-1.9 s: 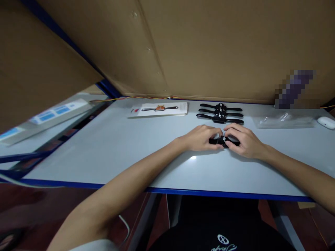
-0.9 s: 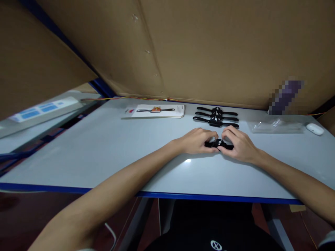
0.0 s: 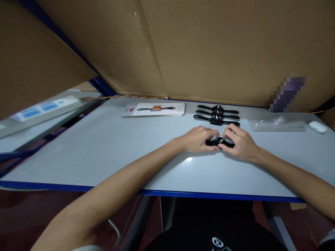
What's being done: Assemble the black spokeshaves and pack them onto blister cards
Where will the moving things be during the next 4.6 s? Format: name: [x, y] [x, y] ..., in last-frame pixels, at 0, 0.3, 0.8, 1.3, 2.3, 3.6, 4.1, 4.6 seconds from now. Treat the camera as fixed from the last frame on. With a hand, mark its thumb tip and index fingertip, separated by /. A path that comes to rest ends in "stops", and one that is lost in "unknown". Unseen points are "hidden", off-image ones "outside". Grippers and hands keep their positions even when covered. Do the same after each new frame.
small silver thumbscrew: [221, 139] [221, 139] [221, 139] [220, 140] [220, 142] [222, 138] [241, 134] hidden
left hand: [219, 148]/[214, 142] [219, 148]/[215, 142] [219, 149]/[215, 142] [220, 148]/[215, 142] [219, 148]/[216, 141] [216, 141]/[216, 141] stops
right hand: [220, 143]/[225, 141] [220, 143]/[228, 144] [227, 143]/[225, 145] [223, 143]/[217, 142] [220, 145]/[218, 141] [227, 138]/[220, 139] [246, 135]/[244, 138] [223, 144]/[220, 137]

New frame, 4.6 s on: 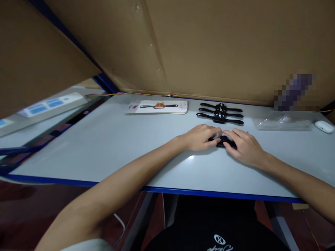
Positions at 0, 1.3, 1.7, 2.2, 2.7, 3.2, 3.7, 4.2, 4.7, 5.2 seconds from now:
black spokeshave: [223, 142] [224, 141] [219, 141] [223, 150] stops
black spokeshave: [219, 120] [219, 120] [219, 120] [220, 119] [219, 119] [220, 119] [220, 119] [220, 131] [223, 140] [223, 140]
black cap plate with blade: hidden [248, 122] [243, 124] [243, 127] [241, 129] [247, 131] [248, 130] [250, 129] stops
small silver thumbscrew: hidden hidden hidden hidden hidden hidden hidden [220, 127] [220, 127] [223, 138]
left hand: [219, 139]/[218, 139] [218, 140]/[218, 138] [214, 137]/[216, 132] [207, 122]/[213, 116] [210, 125]/[214, 118] [210, 126]/[214, 120] [210, 126]/[214, 120] [210, 126]/[214, 127] [214, 134]/[218, 137] [216, 135]/[219, 137]
right hand: [226, 142]/[223, 136] [251, 123]/[249, 122] [245, 124]/[241, 121] [245, 126]/[243, 126] [239, 132]/[234, 132] [246, 133]/[240, 134] [251, 132]/[246, 133] [236, 133]/[229, 133] [234, 137]/[229, 137] [224, 140]/[222, 138]

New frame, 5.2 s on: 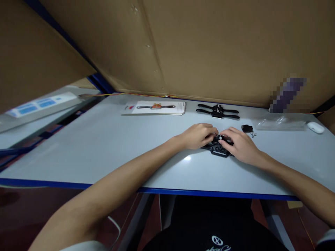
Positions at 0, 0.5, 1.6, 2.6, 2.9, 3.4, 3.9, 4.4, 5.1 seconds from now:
left hand: [213, 135]/[216, 137] [217, 138]/[219, 137] [218, 137]/[219, 138] [218, 138]/[218, 136] [217, 138]/[221, 127] [215, 138]/[217, 137] stops
right hand: [221, 140]/[219, 138] [222, 139]/[221, 139] [222, 138]/[219, 140] [228, 139]/[223, 138] [226, 142]/[217, 138] [226, 140]/[224, 142] [223, 144]/[222, 145] [223, 142]/[218, 139] [226, 138]/[223, 139]

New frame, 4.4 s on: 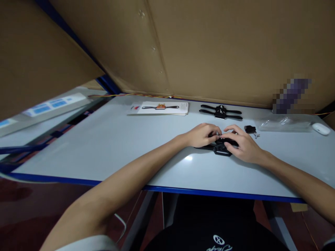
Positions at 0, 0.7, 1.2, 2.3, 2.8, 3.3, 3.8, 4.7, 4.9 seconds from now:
small silver thumbscrew: hidden [224, 137] hidden [223, 135] [224, 137] [223, 136] [223, 136] [234, 133] hidden
right hand: [226, 142]/[220, 139] [228, 139]/[226, 140] [226, 144]/[221, 143] [226, 143]/[224, 146] [228, 141]/[227, 141] [226, 145]/[223, 145] [228, 139]/[223, 136] [233, 135]/[232, 137] [245, 133]/[246, 136]

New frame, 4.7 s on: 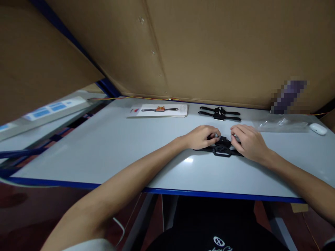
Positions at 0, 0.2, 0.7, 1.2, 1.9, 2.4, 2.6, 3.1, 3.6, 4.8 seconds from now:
black spokeshave: [219, 116] [219, 116] [219, 116] [219, 116] [219, 116] [219, 116] [219, 116] [219, 116] [219, 116] [217, 128]
black cap plate with blade: hidden hidden hidden [223, 138] [236, 124] [249, 120] [248, 122] [247, 121] [247, 122] hidden
small silver thumbscrew: [233, 135] hidden hidden hidden [244, 136] [244, 136] [244, 136] [244, 136] [244, 136] hidden
left hand: [217, 139]/[219, 140] [218, 139]/[219, 140] [219, 141]/[218, 140] [219, 140]/[218, 139] [220, 138]/[223, 132] [217, 137]/[223, 137] [217, 136]/[223, 136] [217, 136]/[223, 137] [217, 137]/[220, 137] [211, 138]/[216, 129]
right hand: [232, 136]/[231, 138] [244, 134]/[245, 137] [229, 142]/[222, 139] [229, 143]/[221, 143] [242, 124]/[239, 125] [254, 121]/[247, 117] [253, 121]/[247, 119] [252, 125]/[245, 123] [251, 125]/[243, 120] [232, 132]/[223, 132]

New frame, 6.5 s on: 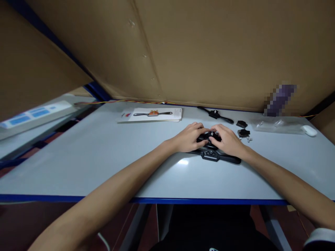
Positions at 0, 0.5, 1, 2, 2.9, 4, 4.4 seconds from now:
left hand: [207, 141]/[210, 132] [208, 141]/[210, 133] [207, 141]/[209, 134] [208, 141]/[207, 137] stops
right hand: [211, 137]/[209, 133] [218, 133]/[214, 133] [216, 138]/[209, 136] [215, 133]/[212, 137] [216, 133]/[213, 137] [216, 138]/[212, 139] [217, 136]/[214, 135]

